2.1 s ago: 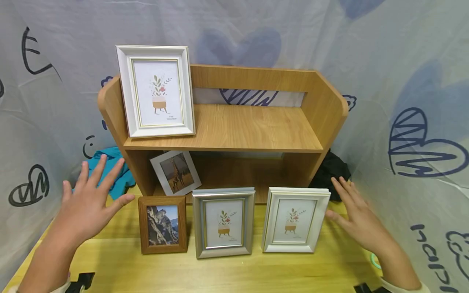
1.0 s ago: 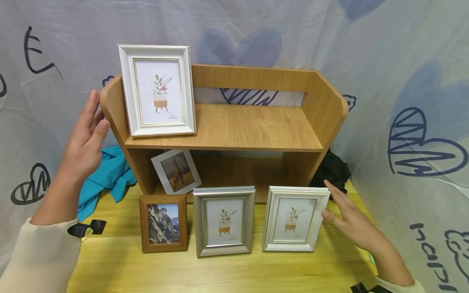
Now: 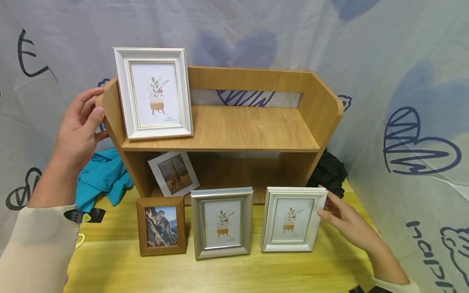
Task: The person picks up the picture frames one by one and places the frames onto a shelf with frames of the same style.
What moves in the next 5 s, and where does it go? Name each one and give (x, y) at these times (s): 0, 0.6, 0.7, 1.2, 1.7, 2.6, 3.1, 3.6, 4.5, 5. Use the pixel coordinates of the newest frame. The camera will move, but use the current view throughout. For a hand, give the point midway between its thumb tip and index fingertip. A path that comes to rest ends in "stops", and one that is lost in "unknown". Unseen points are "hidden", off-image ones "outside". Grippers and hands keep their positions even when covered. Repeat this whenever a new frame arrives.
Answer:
white picture frame with flower print: (293, 220) (293, 220) (293, 220) (293, 219) (294, 211) (305, 194) (306, 182) (308, 168) (288, 126) (262, 103)
right hand: (312, 194) (309, 199) (309, 198) (308, 204) (313, 202) (328, 183) (331, 170) (335, 157) (318, 117) (288, 93)

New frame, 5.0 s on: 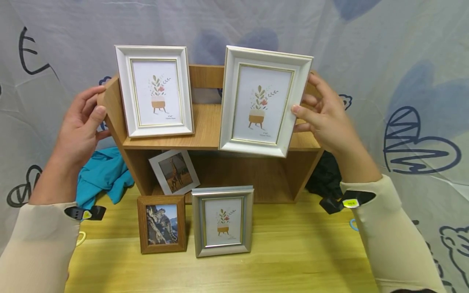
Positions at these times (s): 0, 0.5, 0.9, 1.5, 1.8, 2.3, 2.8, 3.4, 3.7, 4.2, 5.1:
white picture frame with flower print: (263, 102) (237, 89) (231, 89) stops
right hand: (289, 92) (261, 80) (255, 79) (254, 79) (254, 79) (254, 79) (258, 79) (271, 88) (277, 100) (280, 137) (257, 193)

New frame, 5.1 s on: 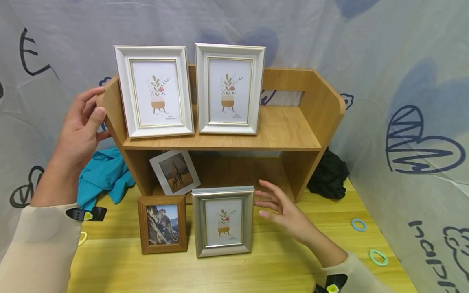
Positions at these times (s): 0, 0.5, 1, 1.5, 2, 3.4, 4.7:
silver picture frame with flower print: (224, 221) (224, 221) (224, 221) (224, 221) (224, 222) (249, 204) (286, 165)
right hand: (257, 193) (250, 201) (248, 203) (247, 207) (247, 207) (274, 192) (319, 158)

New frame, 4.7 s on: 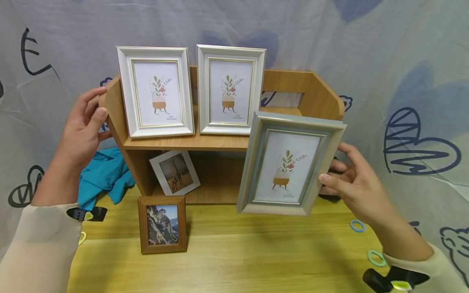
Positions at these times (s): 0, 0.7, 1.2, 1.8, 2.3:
silver picture frame with flower print: (287, 165) (312, 116) (310, 87) (303, 82) (300, 78)
right hand: (319, 158) (346, 114) (340, 84) (328, 76) (325, 70)

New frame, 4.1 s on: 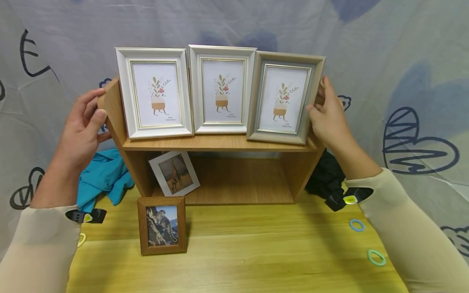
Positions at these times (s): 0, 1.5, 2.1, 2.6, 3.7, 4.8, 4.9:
left hand: (110, 102) (110, 102) (109, 102) (117, 130) (144, 200) (144, 205) (146, 205)
right hand: (312, 90) (333, 119) (328, 115) stops

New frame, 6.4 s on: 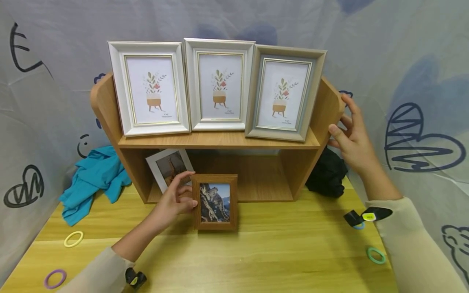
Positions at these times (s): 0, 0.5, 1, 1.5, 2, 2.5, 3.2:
brown wooden frame with mountain photo: (215, 202) (243, 189) (260, 181) (267, 176) stops
left hand: (196, 185) (223, 172) (243, 163) (249, 159) (248, 158) (248, 157) (237, 163)

